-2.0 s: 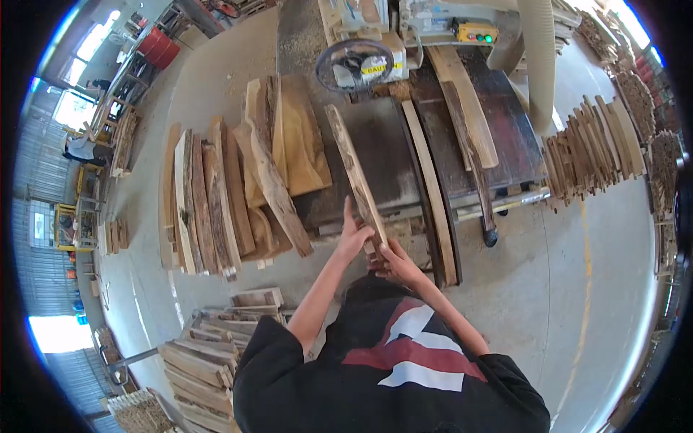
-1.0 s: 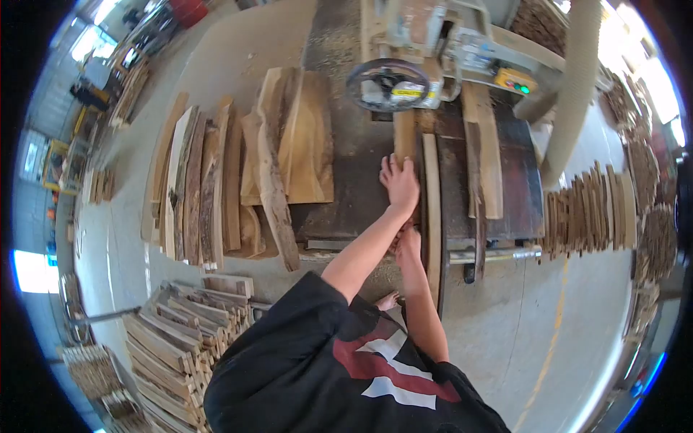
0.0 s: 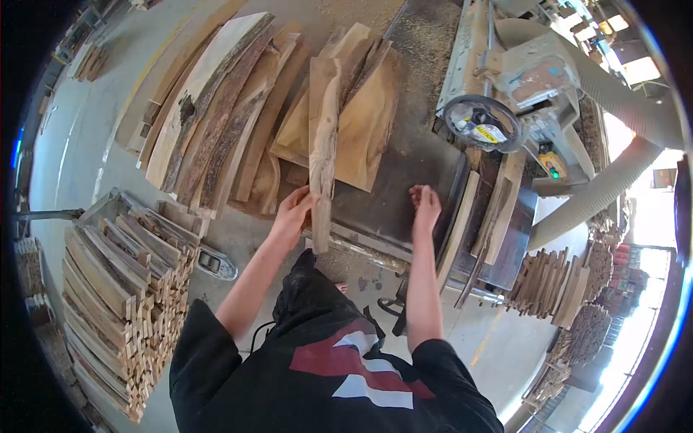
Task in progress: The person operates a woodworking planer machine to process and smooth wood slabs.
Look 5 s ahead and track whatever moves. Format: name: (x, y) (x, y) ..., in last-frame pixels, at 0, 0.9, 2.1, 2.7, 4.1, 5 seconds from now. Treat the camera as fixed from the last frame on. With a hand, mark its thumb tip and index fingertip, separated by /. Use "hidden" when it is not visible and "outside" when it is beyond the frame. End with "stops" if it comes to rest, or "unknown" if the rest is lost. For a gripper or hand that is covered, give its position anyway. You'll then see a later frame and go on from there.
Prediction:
narrow wavy bark-edged plank: (323, 149) (403, 237) (451, 184) (454, 174) hidden hidden
medium-width tapered plank: (300, 119) (300, 119) (300, 119) (300, 119) (409, 215) (443, 202)
left hand: (319, 198)/(315, 188) (406, 267)/(405, 247) (454, 189)/(449, 162) (455, 183)/(451, 164) (371, 264)/(378, 254) (415, 225)/(403, 204)
right hand: (427, 187)/(418, 188) (390, 304)/(374, 296) (438, 230)/(428, 229) (439, 219)/(429, 213) (389, 283)/(366, 280) (415, 266)/(400, 271)

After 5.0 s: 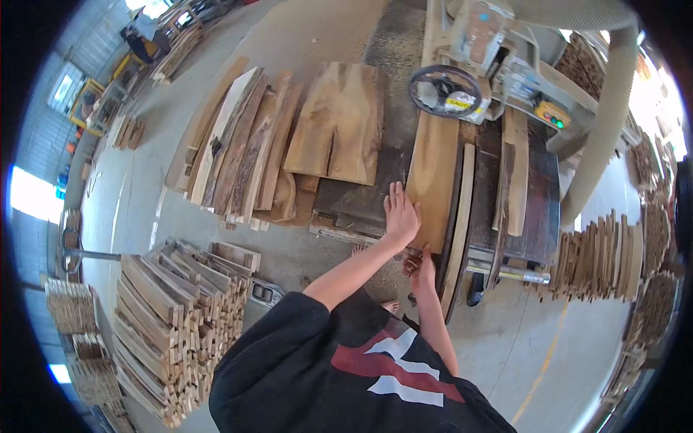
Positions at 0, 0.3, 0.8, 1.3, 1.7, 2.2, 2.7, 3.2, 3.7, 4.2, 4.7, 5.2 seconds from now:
medium-width tapered plank: (433, 173) (438, 146) (436, 135) hidden hidden hidden hidden hidden hidden hidden hidden hidden
wide slab with a crack: (339, 122) (339, 122) (339, 122) (339, 120) (352, 151) (348, 182) (294, 161) (369, 143) (376, 204) (382, 207) (398, 185) (400, 156)
left hand: (416, 203)/(400, 187) (423, 164)/(408, 150) (345, 132)/(338, 122) (330, 159)/(317, 154) (349, 207)/(340, 196) (304, 232)/(295, 227) (204, 159)/(207, 132) (339, 79)/(379, 32) (334, 269)/(317, 235) (343, 278)/(328, 245) (365, 257)/(349, 223) (378, 215)/(361, 183)
right hand: (429, 246)/(414, 253) (436, 202)/(424, 210) (445, 148)/(433, 155) (430, 147)/(424, 152) (417, 181)/(424, 176) (378, 254)/(387, 241) (378, 214)/(393, 168) (378, 233)/(395, 219) (394, 258)/(398, 255) (399, 286)/(411, 278) (424, 257)/(433, 251) (433, 215)/(441, 214)

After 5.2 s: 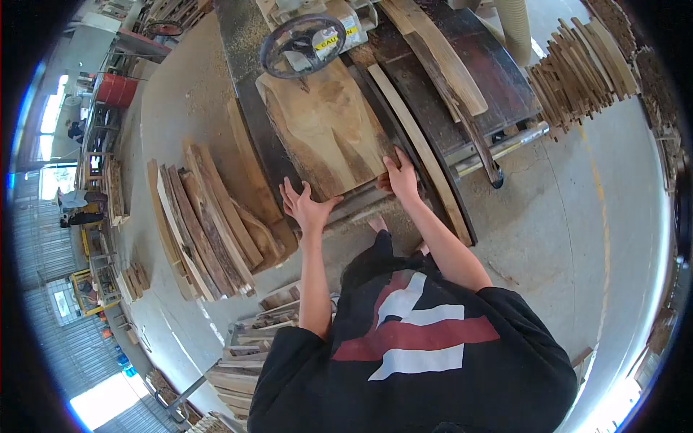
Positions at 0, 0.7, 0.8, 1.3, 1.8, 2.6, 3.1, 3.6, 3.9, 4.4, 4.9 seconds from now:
wide slab with a crack: (325, 124) (295, 73) (285, 66) outside stops
narrow straight brown plank: (249, 160) (233, 147) (233, 150) (267, 204) (392, 173) (356, 98) (343, 82) (343, 86) (340, 72) hidden hidden
left hand: (340, 197)/(305, 183) (267, 170)/(249, 171) (264, 178)/(249, 177) (274, 215)/(292, 207) (413, 205)/(397, 186) (377, 111)/(363, 95) (367, 96)/(354, 83) (283, 106)/(274, 100) (181, 232)/(170, 234) (260, 198)/(233, 184) (445, 232)/(427, 203)
right hand: (386, 158)/(395, 149) (336, 78)/(351, 72) (335, 71)/(343, 70) (377, 201)/(375, 197) (408, 250)/(405, 247) (392, 157)/(387, 172) (383, 143)/(378, 159) (362, 102)/(362, 109) (353, 78)/(350, 92) (346, 167)/(343, 166) (395, 224)/(392, 230)

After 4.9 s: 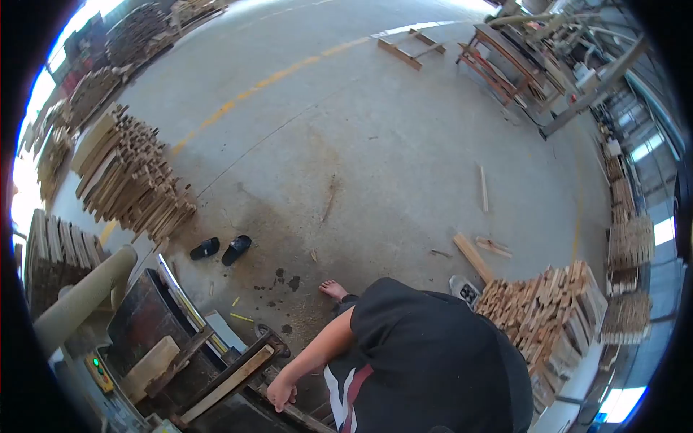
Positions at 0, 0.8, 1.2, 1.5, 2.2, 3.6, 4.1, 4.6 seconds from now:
pale plank with a knot hole: hidden (266, 418) (241, 423) outside outside hidden hidden hidden
left hand: (253, 406)/(246, 404) (284, 412)/(292, 428) (258, 416)/outside (239, 429)/outside outside (280, 425)/outside (335, 414)/outside (299, 419)/outside
right hand: (278, 411)/(286, 408) (289, 385)/(291, 380) (267, 382)/(269, 381) (252, 401)/(266, 400) (204, 427)/(219, 428) outside (297, 423)/(281, 429) (283, 399)/(264, 404)

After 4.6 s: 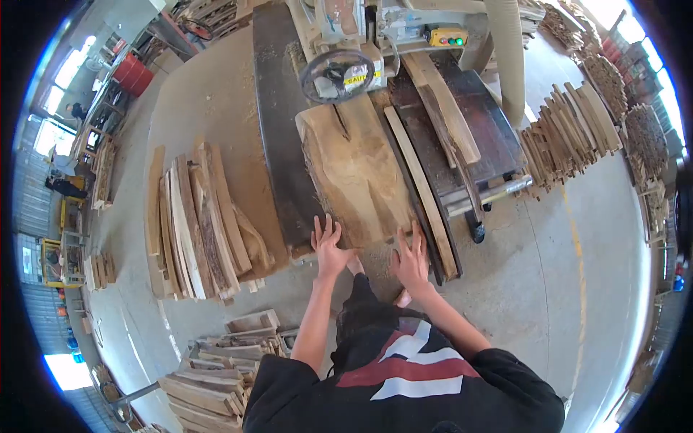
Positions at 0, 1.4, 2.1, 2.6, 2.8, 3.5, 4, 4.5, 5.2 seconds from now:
wide slab with a crack: (355, 171) (322, 96) (271, 77) stops
pale plank with a knot hole: hidden hidden hidden hidden hidden hidden (187, 129) (202, 128) (217, 109)
smooth pale plank: (186, 229) (186, 229) (266, 215) (384, 196) (386, 177) (367, 128) (366, 112) hidden hidden
left hand: (359, 250)/(339, 225) (197, 200)/(179, 199) (259, 240)/(257, 233) (397, 223)/(374, 208) (396, 207)/(371, 193) (364, 131)/(342, 120) (261, 183)/(254, 179) (239, 134)/(224, 135) (223, 108)/(214, 117)
right hand: (397, 255)/(402, 233) (336, 118)/(346, 106) (340, 251)/(333, 253) (411, 258)/(399, 265) (411, 243)/(398, 248) (385, 160)/(377, 173) (368, 119)/(360, 131) (351, 165)/(353, 171) (347, 163)/(353, 165)

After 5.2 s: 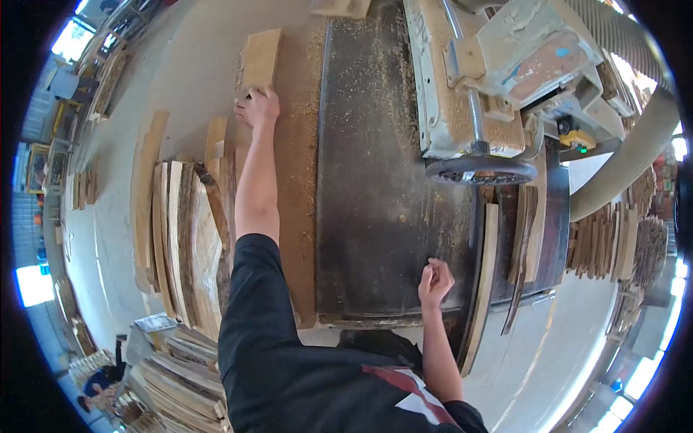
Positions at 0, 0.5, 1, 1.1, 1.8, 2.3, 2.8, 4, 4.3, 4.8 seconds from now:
wide slab with a crack: (340, 8) (340, 8) (340, 8) (340, 8) (340, 8) (340, 8) (340, 8) (362, 95) (383, 212) (441, 315)
pale plank with a knot hole: (258, 87) (280, 79) (289, 167) (288, 196) (369, 401) (432, 377) (472, 327) hidden hidden hidden
left hand: (268, 86)/(249, 90) (301, 87)/(282, 84) (311, 195)/(289, 178) (315, 220)/(290, 202) (348, 387)/(365, 364) (413, 368)/(400, 347) (459, 307)/(457, 291) (361, 120)/(329, 105) (400, 255)/(356, 236) (441, 345)/(413, 332)
right hand: (428, 265)/(430, 263) (431, 265)/(432, 263) (436, 268)/(431, 264) (438, 271)/(431, 265) (394, 400)/(403, 375) (399, 391)/(407, 368) (448, 334)/(430, 337) (468, 189)/(453, 199) (420, 273)/(432, 262) (440, 355)/(426, 363)

